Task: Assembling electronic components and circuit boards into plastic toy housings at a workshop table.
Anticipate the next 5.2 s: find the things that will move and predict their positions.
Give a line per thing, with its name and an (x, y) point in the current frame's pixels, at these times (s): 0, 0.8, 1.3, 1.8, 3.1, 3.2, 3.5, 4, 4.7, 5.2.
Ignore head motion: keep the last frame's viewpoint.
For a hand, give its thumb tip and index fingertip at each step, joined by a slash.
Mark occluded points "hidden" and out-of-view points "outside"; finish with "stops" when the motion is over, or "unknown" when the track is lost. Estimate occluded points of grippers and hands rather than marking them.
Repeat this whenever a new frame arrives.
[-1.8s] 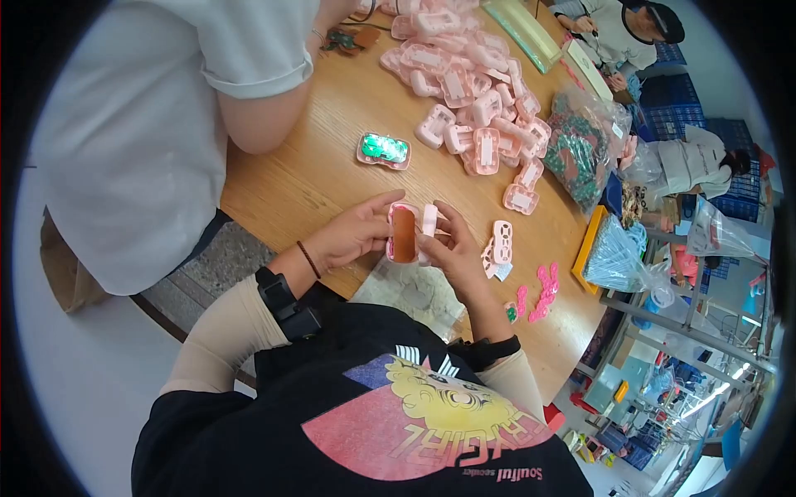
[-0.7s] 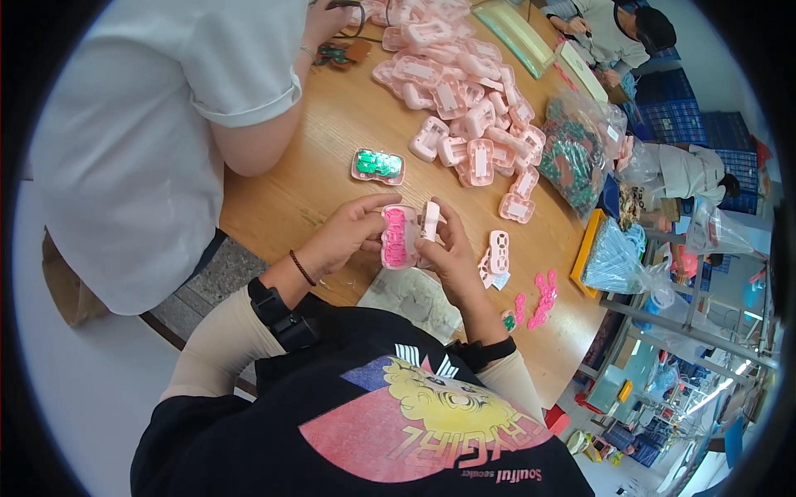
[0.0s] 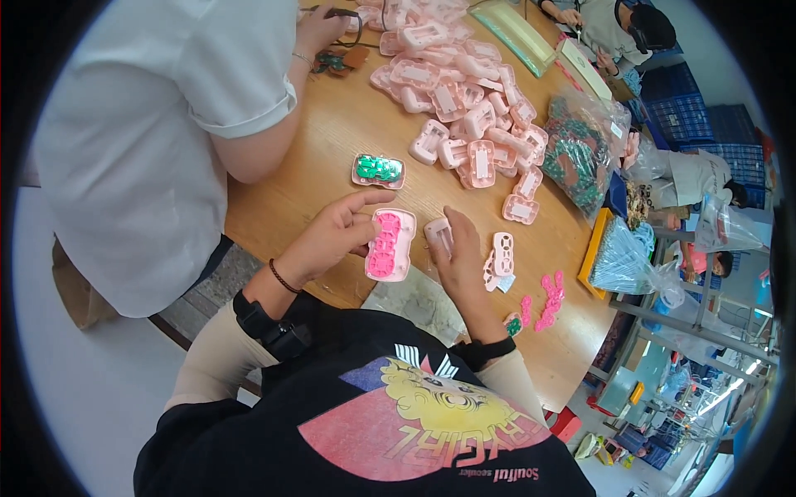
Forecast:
pale pink toy front cover with button holes: (391, 245) (404, 262) (396, 216) (403, 197) (403, 206) (404, 207) (405, 208) (412, 219) (395, 234) (402, 241)
bright pink button insert: (384, 244) (399, 263) (424, 201) (404, 202) (398, 211) (400, 212) (399, 213) (406, 222) (398, 234) (404, 234)
pale pink toy back housing: (439, 239) hidden hidden hidden hidden hidden hidden hidden (464, 263) (464, 263)
left hand: (377, 228)/(391, 198) (395, 258)/(409, 213) (384, 215)/(389, 182) (389, 204)/(390, 168) (388, 199)/(392, 180) (389, 200)/(393, 181) (391, 204)/(395, 183) (389, 214)/(397, 186) (375, 240)/(372, 230) (381, 228)/(396, 229)
right hand: (433, 241)/(453, 208) (412, 254)/(421, 235) (448, 226)/(448, 222) (426, 225)/(431, 215) (421, 227)/(424, 212) (421, 228)/(424, 212) (418, 231)/(424, 214) (423, 232)/(424, 226) (453, 218)/(426, 212) (431, 234)/(418, 227)

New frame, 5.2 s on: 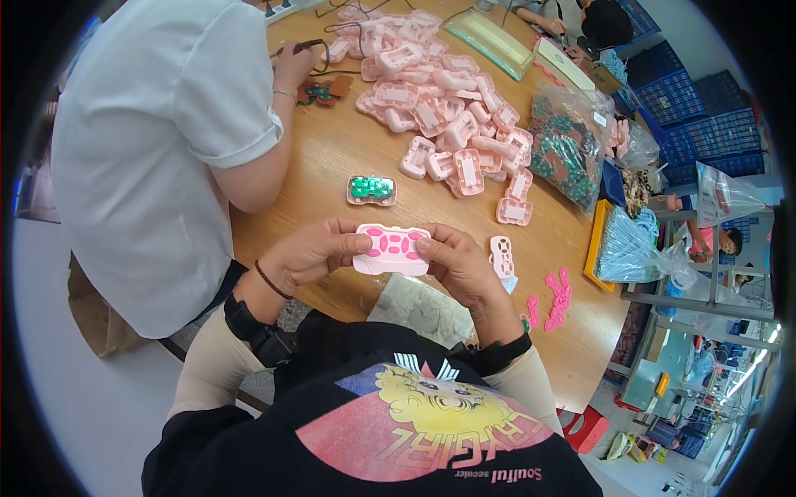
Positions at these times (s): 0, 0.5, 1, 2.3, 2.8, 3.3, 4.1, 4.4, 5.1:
pale pink toy front cover with button holes: (392, 250) (388, 244) (373, 244) (395, 215) (409, 213) (367, 245) (374, 251) (391, 259) (391, 259)
bright pink button insert: (393, 244) (381, 246) (373, 247) (392, 213) (403, 211) (363, 243) (372, 255) (384, 262) (384, 262)
pale pink toy back housing: (438, 257) (438, 257) (443, 248) (440, 245) (452, 235) (453, 237) (447, 246) (449, 249) (461, 250)
left hand: (370, 239)/(385, 240) (365, 254)/(372, 245) (347, 258)/(361, 248) (376, 216)/(382, 212) (387, 218)/(393, 216) (346, 242)/(349, 230) (346, 268)/(355, 256) (361, 268)/(374, 249) (402, 254)/(419, 237)
right hand: (418, 240)/(407, 236) (424, 256)/(426, 240) (432, 268)/(445, 241) (421, 277)/(438, 242) (426, 272)/(436, 245) (417, 275)/(436, 243) (426, 273)/(441, 240) (426, 270)/(442, 239) (425, 276)/(436, 258)

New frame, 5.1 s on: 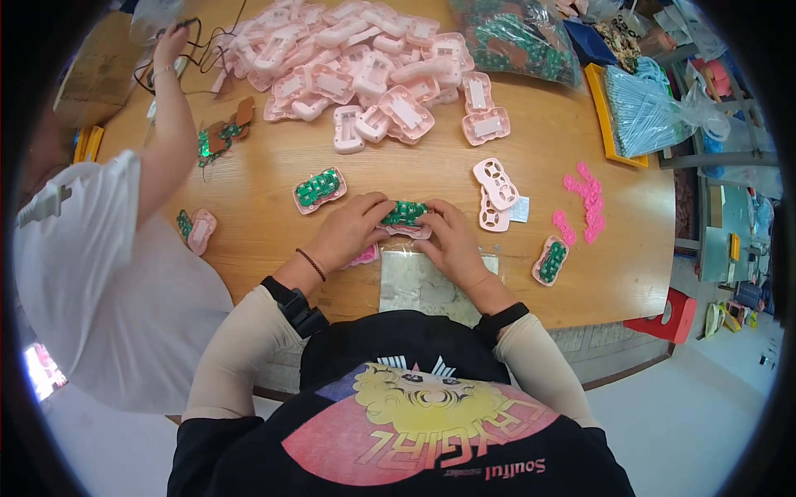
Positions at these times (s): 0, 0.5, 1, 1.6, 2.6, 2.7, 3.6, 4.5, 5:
left hand: (384, 235)/(392, 209) (379, 237)/(390, 225) (380, 238)/(392, 222) (383, 240)/(396, 227) (380, 241)/(387, 206) stops

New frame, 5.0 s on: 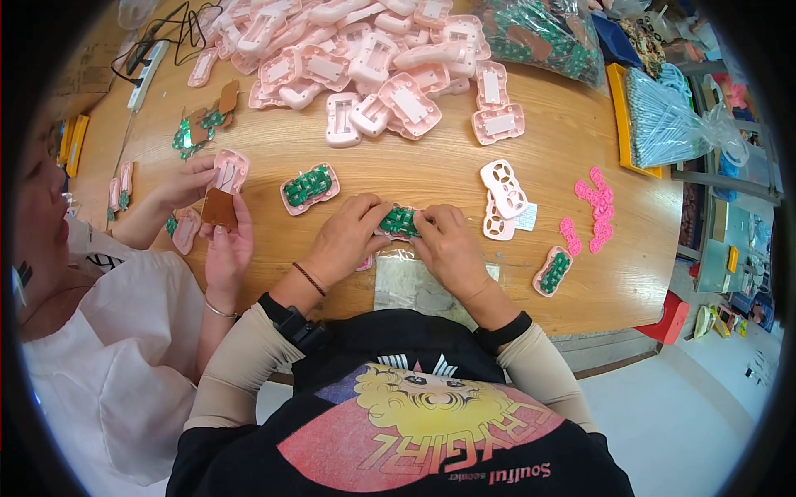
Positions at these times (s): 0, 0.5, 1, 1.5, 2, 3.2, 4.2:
left hand: (384, 242)/(392, 205) (393, 240)/(401, 219) (401, 231)/(402, 222) (405, 230)/(407, 219) (397, 227)/(400, 217) (398, 234)/(401, 213) (386, 218)/(398, 204)
right hand: (421, 242)/(420, 218) (424, 241)/(422, 217) (432, 233)/(422, 214) (437, 235)/(431, 214) (439, 249)/(431, 231) (431, 241)/(432, 217) (432, 238)/(431, 213)

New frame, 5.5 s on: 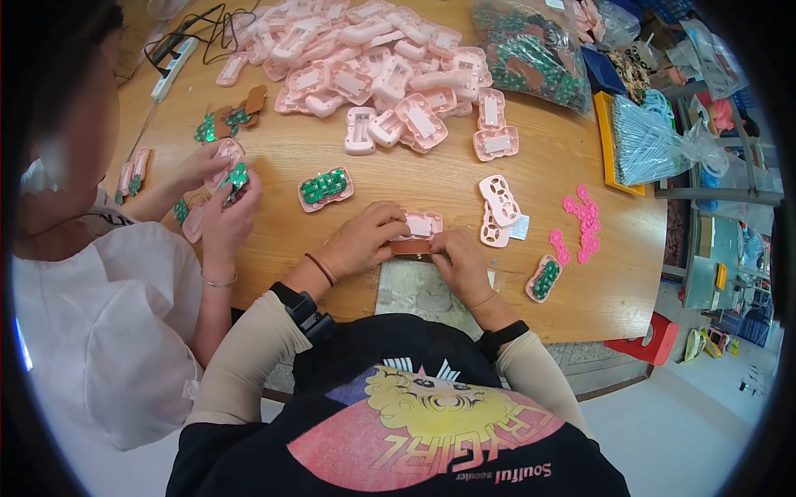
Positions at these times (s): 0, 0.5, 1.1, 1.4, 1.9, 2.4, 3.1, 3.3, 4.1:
green circuit board with brown back: (410, 247) (412, 245) (410, 251) (411, 243) (413, 236) (413, 228) stops
left hand: (391, 249)/(405, 232) (395, 248)/(405, 236) (389, 252)/(397, 239) (393, 247)/(398, 235) (396, 240)/(399, 229) (395, 232)/(397, 219) (395, 229)/(403, 215) (397, 229)/(404, 216) (401, 238)/(404, 220)
right hand: (434, 254)/(439, 249) (428, 258)/(432, 250) (431, 261)/(422, 243) (425, 256)/(422, 244) (426, 246)/(426, 230) (430, 237)/(432, 221) (430, 233)/(433, 217) (428, 234)/(432, 217) (426, 240)/(428, 220)

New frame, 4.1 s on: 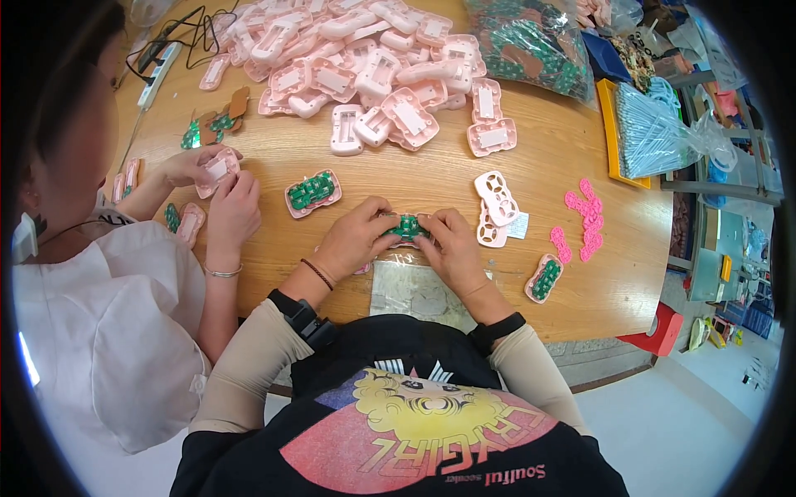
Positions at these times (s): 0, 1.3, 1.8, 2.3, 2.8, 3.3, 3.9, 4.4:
pale pink toy front cover with button holes: (361, 268) (361, 268) (361, 268) (361, 268) (361, 268) (361, 268) (361, 268) (343, 275)
right hand: (421, 241)/(423, 220) (440, 245)/(436, 227) (433, 241)/(434, 220) (429, 237)/(428, 216) (430, 235)/(428, 216) (429, 235)/(427, 214) (429, 234)/(428, 216) (364, 283)/(357, 264)

